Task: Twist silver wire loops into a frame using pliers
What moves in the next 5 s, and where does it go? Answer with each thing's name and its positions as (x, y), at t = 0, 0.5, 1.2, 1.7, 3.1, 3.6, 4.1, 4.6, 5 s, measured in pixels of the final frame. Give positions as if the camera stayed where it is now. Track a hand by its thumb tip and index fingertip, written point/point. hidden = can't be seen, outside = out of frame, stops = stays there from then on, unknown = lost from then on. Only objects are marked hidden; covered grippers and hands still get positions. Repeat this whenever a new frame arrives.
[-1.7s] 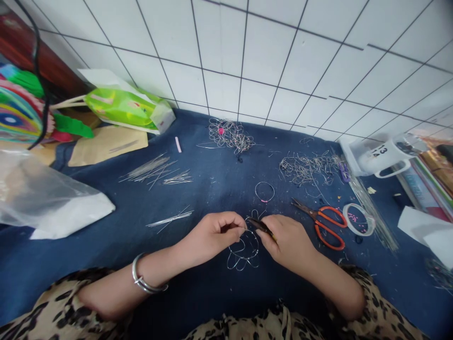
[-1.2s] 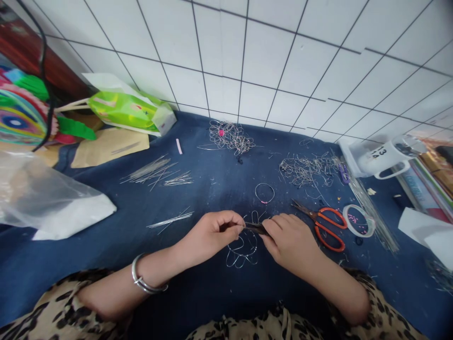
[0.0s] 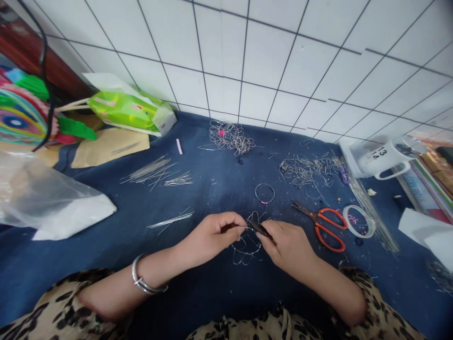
silver wire ring frame with petal loops: (246, 241) (245, 241) (243, 243) (242, 243) (241, 248) (240, 251) (240, 252) (241, 251) (229, 255)
dark needle-nose pliers: (260, 229) (260, 229) (258, 231) (259, 231) (258, 232) (258, 234) (258, 235) (261, 239) (253, 234)
left hand: (245, 228)/(245, 234) (243, 228)/(245, 236) (240, 229)/(244, 236) (240, 230)/(244, 237) (240, 233)/(243, 237) (239, 237)/(242, 242) (240, 236)/(243, 240) (242, 233)/(243, 238) (233, 236)/(237, 240)
right hand: (262, 235)/(264, 235) (262, 235)/(263, 234) (262, 237)/(264, 234) (268, 233)/(266, 229) (262, 240)/(264, 237) (268, 236)/(265, 231) (264, 239)/(265, 236) (260, 244)/(266, 247) (259, 238)/(259, 233)

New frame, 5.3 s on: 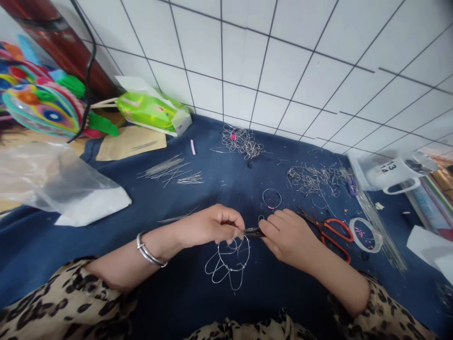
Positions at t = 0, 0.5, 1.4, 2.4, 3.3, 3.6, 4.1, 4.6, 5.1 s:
silver wire ring frame with petal loops: (234, 252) (237, 246) (244, 239) (240, 251) (244, 240) (240, 233) (238, 234) (238, 236) (237, 239)
left hand: (240, 234)/(242, 239) (241, 228)/(242, 233) (248, 223)/(247, 226) (248, 234)/(245, 239) (250, 226)/(247, 229) (251, 223)/(248, 226) (250, 223)/(249, 228) stops
right hand: (263, 234)/(262, 229) (260, 238)/(265, 240) (260, 236)/(268, 240) (265, 238)/(266, 234) stops

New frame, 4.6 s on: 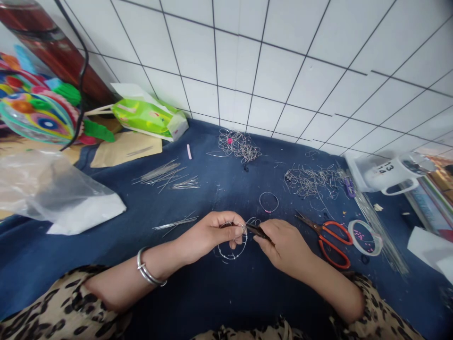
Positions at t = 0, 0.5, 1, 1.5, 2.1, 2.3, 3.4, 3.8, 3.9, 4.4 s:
dark needle-nose pliers: (258, 231) (258, 234) (257, 233) (271, 222) (259, 236) stops
right hand: (259, 238)/(261, 236) (259, 238)/(262, 238) (260, 237)/(259, 230) (267, 229)/(266, 224) (261, 239)/(260, 234) stops

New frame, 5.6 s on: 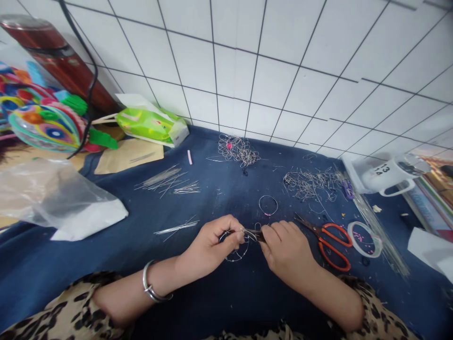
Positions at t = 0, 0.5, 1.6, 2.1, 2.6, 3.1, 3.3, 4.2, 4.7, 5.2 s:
dark needle-nose pliers: (259, 236) (258, 236) (257, 236) (261, 242) (269, 230) (272, 228) (260, 237) (259, 235) (258, 235) (258, 238)
left hand: (242, 233)/(242, 240) (242, 232)/(242, 240) (242, 233)/(241, 241) (244, 233)/(242, 239) (243, 228)/(242, 235) (240, 226)/(240, 231) (241, 231)/(242, 234) (243, 235)/(243, 240) (244, 234)/(245, 240) (243, 241)/(245, 245)
right hand: (262, 240)/(262, 231) (261, 240)/(260, 234) (260, 241)/(261, 240) (255, 247)/(262, 255) (264, 234)/(267, 239) (267, 234)/(271, 239) (261, 245)/(265, 247) (262, 239)/(262, 234) (261, 239)/(261, 233) (262, 241)/(262, 238)

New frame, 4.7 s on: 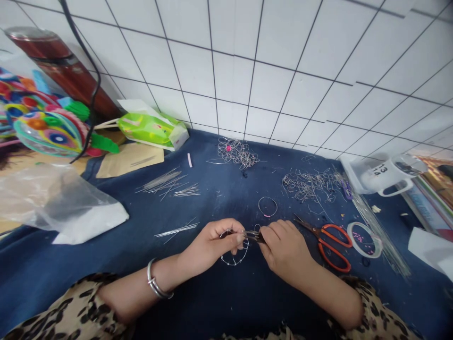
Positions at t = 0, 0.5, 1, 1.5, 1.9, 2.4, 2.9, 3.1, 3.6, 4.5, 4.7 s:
silver wire ring frame with petal loops: (234, 248) (231, 252) (228, 256) (229, 255) (228, 256) (228, 255) (229, 240) (232, 246) (234, 251) (231, 244) (231, 242)
dark needle-nose pliers: (258, 236) (257, 239) (255, 244) (255, 241) (254, 242) (254, 242) (271, 228) (275, 226) (269, 233) (265, 236) (263, 239)
left hand: (244, 235)/(244, 241) (243, 242)/(244, 246) (243, 248)/(242, 252) (243, 245)/(242, 248) (243, 248)/(242, 251) (245, 245)/(242, 248) (242, 229)/(241, 234) (245, 235)/(244, 240) (246, 240)/(247, 243) (242, 231)/(242, 234) (241, 229)/(241, 233)
right hand: (261, 240)/(260, 235) (262, 242)/(262, 239) (257, 245)/(260, 245) (256, 243)/(260, 243) (257, 243)/(258, 242) (256, 243)/(260, 245) (267, 233)/(268, 231) (267, 232)/(265, 225) (260, 239)/(262, 243) (260, 239)/(264, 243) (259, 244)/(262, 245)

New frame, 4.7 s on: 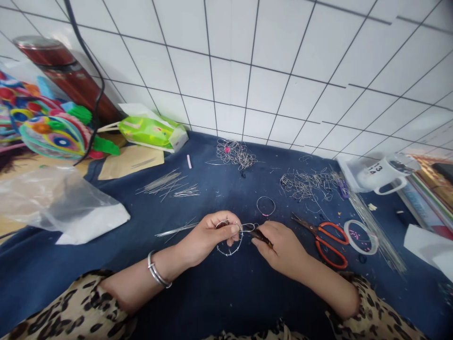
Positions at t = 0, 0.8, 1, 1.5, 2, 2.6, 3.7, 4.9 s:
left hand: (239, 227)/(239, 230) (241, 230)/(241, 235) (241, 231)/(241, 235) (241, 230)/(241, 236) (244, 235)/(241, 240) stops
right hand: (256, 241)/(260, 242) (257, 240)/(259, 240) (257, 240)/(259, 241) (257, 240)/(260, 243) (260, 238)/(260, 231) (258, 240)/(259, 237) (257, 241)/(261, 244) (256, 242)/(260, 245)

